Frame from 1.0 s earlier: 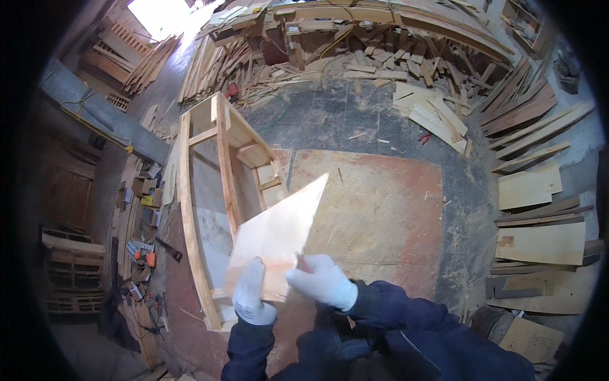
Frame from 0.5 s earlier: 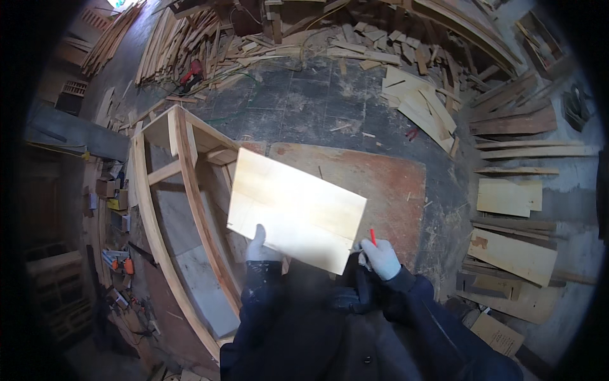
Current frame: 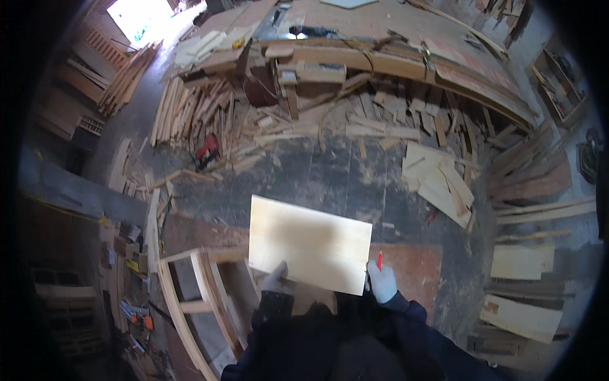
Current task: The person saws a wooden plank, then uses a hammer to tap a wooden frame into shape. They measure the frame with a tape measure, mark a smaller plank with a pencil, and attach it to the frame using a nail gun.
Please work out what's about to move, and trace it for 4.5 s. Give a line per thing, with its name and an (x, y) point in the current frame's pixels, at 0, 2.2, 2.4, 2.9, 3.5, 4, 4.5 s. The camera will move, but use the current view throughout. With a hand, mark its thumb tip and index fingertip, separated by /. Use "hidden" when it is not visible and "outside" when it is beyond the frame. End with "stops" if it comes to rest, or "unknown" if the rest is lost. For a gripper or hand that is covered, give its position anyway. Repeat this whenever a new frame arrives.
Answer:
light wooden board: (309, 245) (286, 28) (287, 32) (286, 28) stops
red pencil: (380, 261) (317, 19) (319, 25) stops
left hand: (282, 262)/(283, 252) (257, 56)/(262, 60) (275, 35)/(281, 40) (279, 33)/(282, 37) (280, 34)/(283, 38) (280, 33)/(284, 37) (282, 31)/(286, 35)
right hand: (370, 262)/(367, 278) (312, 23)/(311, 26) (315, 29)/(314, 32) stops

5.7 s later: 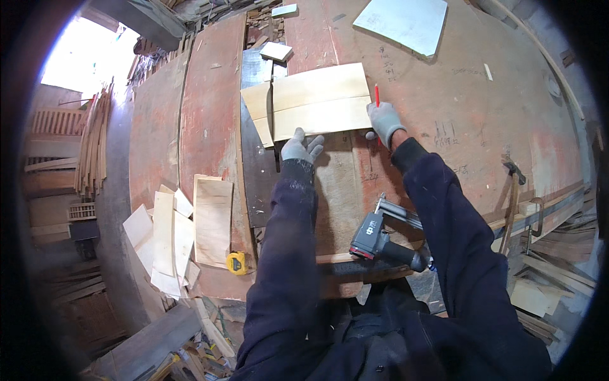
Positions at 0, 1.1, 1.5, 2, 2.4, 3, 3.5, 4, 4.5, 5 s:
light wooden board: (319, 101) (316, 320) (333, 364) (336, 330) (342, 367) outside outside outside outside outside
red pencil: (377, 96) (433, 176) (433, 176) (433, 176) (433, 176) hidden hidden hidden hidden hidden
gray pneumatic nail gun: (377, 239) (377, 239) (377, 239) (386, 237) (369, 185) (357, 347) outside outside outside outside
left hand: (298, 130)/(307, 131) (322, 372)/(314, 362) outside (338, 359)/(340, 354) (354, 380)/outside outside outside outside outside outside
right hand: (369, 107)/(367, 115) (377, 263)/(374, 241) (364, 316)/(370, 318) (404, 285)/(401, 275) (390, 216)/(388, 203) (377, 364)/(372, 361) outside outside outside outside

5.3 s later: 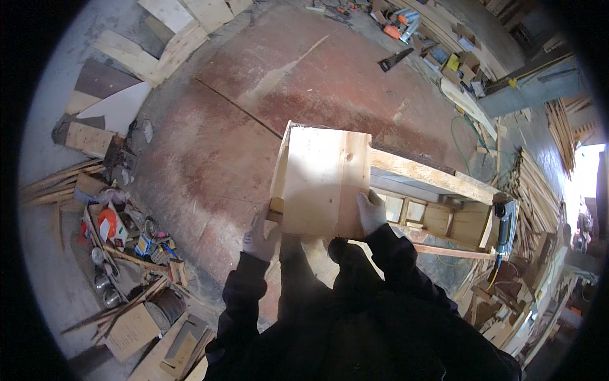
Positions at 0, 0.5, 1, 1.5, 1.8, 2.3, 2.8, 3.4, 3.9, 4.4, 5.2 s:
light wooden board: (326, 182) (314, 175) (315, 178) (319, 180) (319, 179) (325, 179) (336, 183) (336, 173) (323, 174) (312, 173) (308, 179)
gray pneumatic nail gun: (504, 224) (504, 224) (504, 224) (504, 224) (504, 224) (504, 224) (504, 224) (506, 212) (421, 156) (366, 146) (318, 131)
left hand: (277, 227)/(264, 207) (271, 218)/(272, 205) (278, 223)/(270, 199) (274, 221)/(267, 199) (273, 222)/(267, 198) (318, 148)/(319, 126) (325, 135)/(325, 120) (326, 135)/(326, 121) (325, 134)/(324, 115) (319, 128)/(316, 108) (286, 186)/(283, 174)
right hand: (358, 193)/(354, 192) (355, 193)/(352, 196) (350, 193)/(349, 195) (344, 189)/(344, 188) (343, 190)/(346, 189) (341, 190)/(343, 192) (449, 219)/(460, 213) (502, 225)/(512, 214) (432, 194)/(429, 180) (372, 174)/(371, 154) (329, 154)/(335, 152)

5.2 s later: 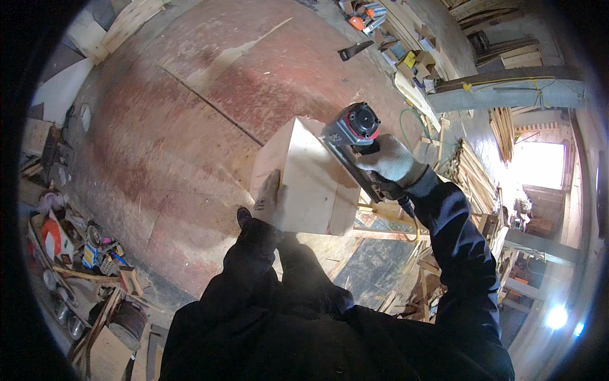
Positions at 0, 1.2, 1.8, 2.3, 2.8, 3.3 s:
gray pneumatic nail gun: (354, 138) (377, 256) (359, 258) (335, 261) (325, 258) (336, 173)
left hand: (284, 186)/(274, 171) (284, 188)/(281, 174) (288, 186)/(279, 167) (286, 178)/(284, 164) (288, 177)/(282, 165) (268, 199)/(267, 185)
right hand: (355, 160)/(357, 157) (373, 274)/(375, 261) (354, 274)/(352, 261) (331, 285)/(334, 268) (324, 274)/(323, 263) (306, 194)/(326, 171)

